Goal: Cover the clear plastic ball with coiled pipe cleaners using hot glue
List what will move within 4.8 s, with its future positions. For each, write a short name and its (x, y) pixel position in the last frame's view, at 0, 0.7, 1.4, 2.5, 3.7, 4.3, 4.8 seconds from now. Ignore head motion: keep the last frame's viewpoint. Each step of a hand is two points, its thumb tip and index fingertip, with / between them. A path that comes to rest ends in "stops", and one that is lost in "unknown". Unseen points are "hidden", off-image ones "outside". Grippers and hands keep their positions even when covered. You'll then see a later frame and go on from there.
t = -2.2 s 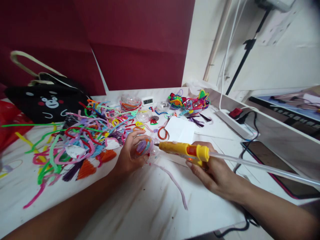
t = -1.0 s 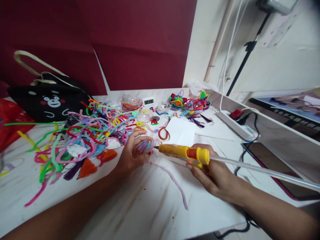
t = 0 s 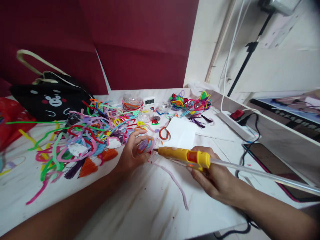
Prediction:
yellow hot glue gun: (186, 156) (186, 156) (186, 156) (195, 132) (188, 148) (186, 150) (185, 154)
right hand: (192, 169)/(187, 164) (192, 169)/(188, 164) (192, 170)/(188, 165) (190, 147)/(194, 139) (185, 165)/(192, 164) (186, 166)/(190, 164) (187, 171)/(187, 165)

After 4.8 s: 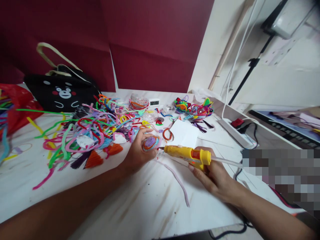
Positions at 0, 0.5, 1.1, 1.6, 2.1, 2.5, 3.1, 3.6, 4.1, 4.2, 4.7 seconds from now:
yellow hot glue gun: (189, 153) (190, 152) (190, 152) (190, 153) (190, 153) (191, 151) (190, 152) (192, 149) (193, 147) (194, 148) (192, 149)
right hand: (190, 170)/(191, 164) (190, 169)/(190, 162) (191, 167)/(191, 162) (191, 167)/(192, 161) (192, 168)/(191, 164) (192, 166)/(192, 159) (191, 167)/(192, 161) (193, 163)/(193, 158) (193, 161)/(197, 161) (193, 162)/(195, 159) (193, 163)/(194, 158)

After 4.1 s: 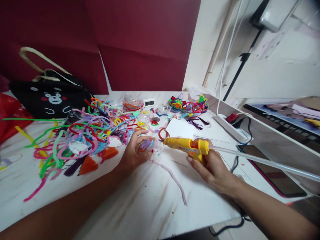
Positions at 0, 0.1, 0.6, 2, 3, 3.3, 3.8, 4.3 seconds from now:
clear plastic ball with coiled pipe cleaners: (147, 146) (147, 146) (147, 146) (142, 137) (146, 144) (149, 147) (149, 147) (150, 149)
yellow hot glue gun: (188, 145) (189, 146) (188, 148) (189, 142) (180, 138) stops
pale lilac pipe cleaner: (174, 177) (174, 177) (174, 177) (174, 177) (168, 151) stops
left hand: (153, 152)/(148, 134) (152, 150)/(147, 134) (152, 151)/(147, 134) (148, 144)/(139, 128) (153, 149)/(145, 132) (155, 153)/(148, 134) (155, 156)/(150, 135) (157, 155)/(151, 136)
right hand: (188, 159)/(192, 159) (188, 161)/(190, 158) (188, 162)/(189, 157) (192, 143)/(193, 145) (169, 149)/(173, 157) (168, 147)/(174, 153) (170, 149)/(173, 154) (166, 148)/(174, 153)

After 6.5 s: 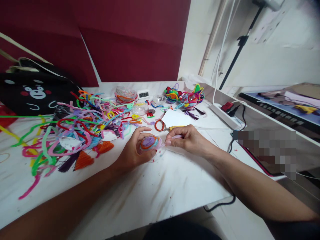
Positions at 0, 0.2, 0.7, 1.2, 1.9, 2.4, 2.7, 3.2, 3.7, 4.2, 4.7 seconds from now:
clear plastic ball with coiled pipe cleaners: (150, 145) (150, 145) (150, 146) (150, 147) (151, 152) (153, 156) (154, 157) (157, 152) (164, 148) (168, 126) (166, 125)
pale lilac pipe cleaner: (166, 143) (165, 143) (165, 143) (167, 141) (170, 142) (171, 146) (171, 150) (173, 149) (187, 148) (188, 136) (182, 137)
left hand: (158, 151)/(150, 132) (158, 152)/(151, 132) (157, 153)/(151, 132) (155, 156)/(152, 131) (155, 162)/(153, 134) (154, 169)/(158, 137) (154, 172)/(160, 136) (153, 171)/(171, 125) (159, 169)/(182, 116) (165, 143)/(164, 96) (163, 137)/(160, 100)
right hand: (160, 146)/(167, 145) (159, 147)/(167, 146) (158, 146)/(164, 146) (156, 146)/(163, 148) (158, 148)/(166, 147) (162, 158)/(169, 151) (164, 161)/(169, 149) (172, 152)/(169, 134) (183, 145)/(166, 126) (186, 125)/(172, 116) (179, 124)/(172, 119)

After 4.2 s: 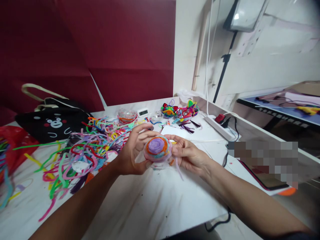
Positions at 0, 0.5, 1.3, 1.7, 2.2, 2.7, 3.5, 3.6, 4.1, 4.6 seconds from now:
clear plastic ball with coiled pipe cleaners: (158, 151) (157, 149) (158, 145) stops
left hand: (156, 167)/(152, 127) (153, 161)/(151, 127) (154, 155)/(154, 130) (155, 155)/(152, 129) (156, 152)/(151, 130) (154, 154)/(150, 130) (154, 151)/(152, 131) (154, 151)/(153, 132) (154, 148)/(151, 138) (154, 147)/(149, 143)
right hand: (170, 151)/(164, 138) (167, 149)/(164, 140) (167, 145)/(168, 137) stops

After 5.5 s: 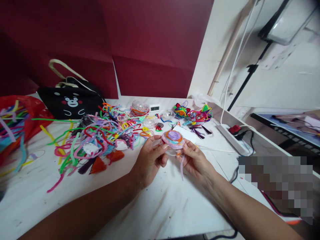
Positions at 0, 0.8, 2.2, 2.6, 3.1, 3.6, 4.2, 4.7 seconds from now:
clear plastic ball with coiled pipe cleaners: (173, 141) (172, 139) (175, 141) (176, 142) (174, 143) (170, 146) (162, 152) (160, 156)
pale lilac pipe cleaner: (182, 158) (185, 157) (185, 144) (187, 145) (186, 146) (180, 149) (172, 156) (170, 159)
left hand: (173, 144)/(160, 139) (169, 144)/(159, 136) (172, 146)/(161, 143) (172, 145)/(166, 141) (170, 142)/(173, 133) (164, 142)/(169, 136) (158, 149)/(163, 144) (157, 151)/(162, 146)
right hand: (181, 145)/(182, 140) (182, 144)/(183, 139) (184, 145)/(187, 139) (185, 145)/(185, 137) (185, 147)/(184, 139) (178, 152)/(180, 143) (168, 162)/(172, 150) (167, 167)/(171, 153)

